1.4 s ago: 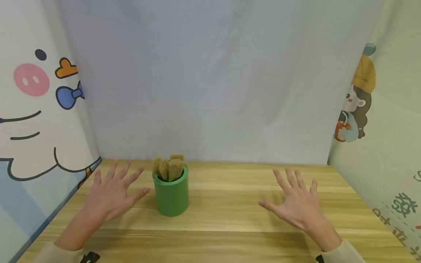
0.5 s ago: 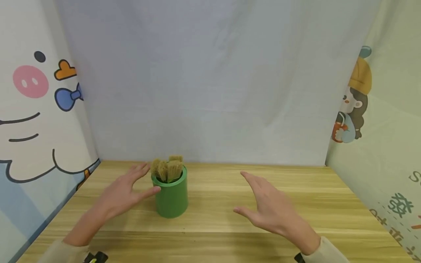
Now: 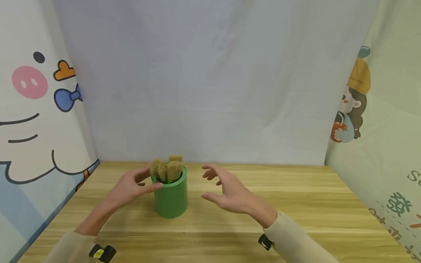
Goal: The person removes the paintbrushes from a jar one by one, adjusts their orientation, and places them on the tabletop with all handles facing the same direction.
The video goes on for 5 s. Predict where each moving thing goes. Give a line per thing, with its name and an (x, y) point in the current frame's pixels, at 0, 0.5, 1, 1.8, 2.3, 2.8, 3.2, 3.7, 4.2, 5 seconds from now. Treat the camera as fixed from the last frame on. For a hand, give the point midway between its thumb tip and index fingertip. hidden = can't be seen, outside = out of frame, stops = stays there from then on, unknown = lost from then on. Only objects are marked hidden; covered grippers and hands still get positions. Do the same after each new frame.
wide paintbrush with yellow handle: (174, 172) (174, 172) (173, 172) (172, 172) (172, 170) (176, 160) (190, 148) (210, 158) (219, 178) (215, 200)
right hand: (199, 177) (182, 168) (175, 169) (173, 169) (173, 161) (180, 144) (195, 130) (212, 138) (220, 154) (215, 174)

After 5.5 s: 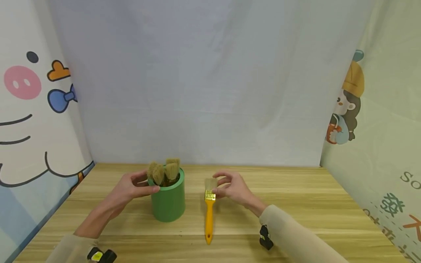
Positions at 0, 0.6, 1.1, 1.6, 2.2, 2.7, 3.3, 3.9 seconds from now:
wide paintbrush with yellow handle: (210, 208) (209, 215) stops
right hand: (210, 182) (208, 190) (208, 192) (209, 192) (209, 191) (215, 182) (214, 176) (199, 177)

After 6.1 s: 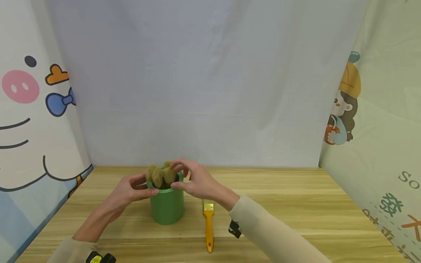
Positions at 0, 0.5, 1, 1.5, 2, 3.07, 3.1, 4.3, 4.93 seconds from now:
narrow paintbrush with yellow handle: (169, 176) (169, 176) (169, 176) (170, 173) (172, 162) (206, 170) (207, 171) (228, 207) (227, 215)
right hand: (170, 174) (170, 171) (169, 172) (169, 162) (172, 142) (205, 150) (206, 151) (225, 181) (223, 189)

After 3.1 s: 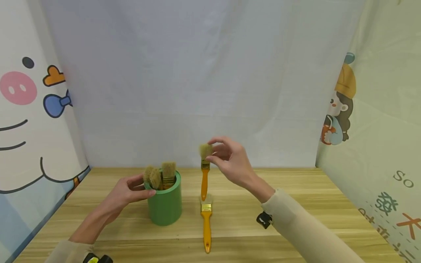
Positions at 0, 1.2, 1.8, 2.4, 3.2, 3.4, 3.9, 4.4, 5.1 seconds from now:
narrow paintbrush with yellow handle: (205, 171) (226, 207) (225, 215) (223, 219) (223, 220) (224, 220) (223, 219) (223, 225) (223, 225)
right hand: (204, 151) (223, 181) (221, 190) (219, 194) (220, 195) (220, 195) (220, 196) (222, 190) (212, 177)

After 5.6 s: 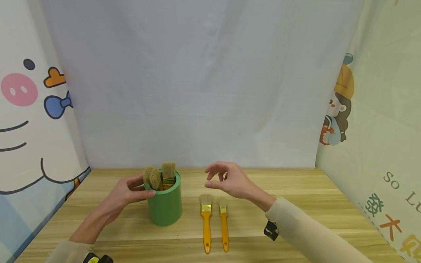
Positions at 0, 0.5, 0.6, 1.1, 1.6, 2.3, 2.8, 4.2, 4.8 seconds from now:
wide paintbrush with yellow handle: (168, 176) (168, 176) (168, 176) (168, 176) (167, 176) (169, 176) (169, 173) (174, 151) (196, 148)
right hand: (203, 177) (187, 177) (182, 178) (176, 168) (169, 168) (168, 167) (169, 161) (176, 130) (198, 128)

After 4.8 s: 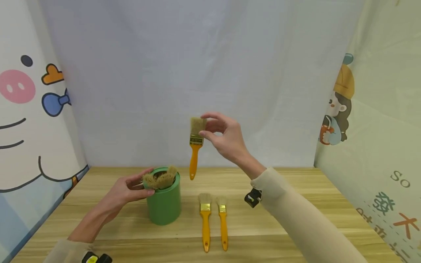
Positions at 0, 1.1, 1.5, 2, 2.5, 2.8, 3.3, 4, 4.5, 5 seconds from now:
wide paintbrush with yellow handle: (195, 147) (233, 195) (241, 209) (236, 210) (235, 213) stops
right hand: (198, 126) (230, 170) (238, 182) (234, 185) (232, 189) (231, 191) (231, 191) (231, 190) (234, 184) (221, 177)

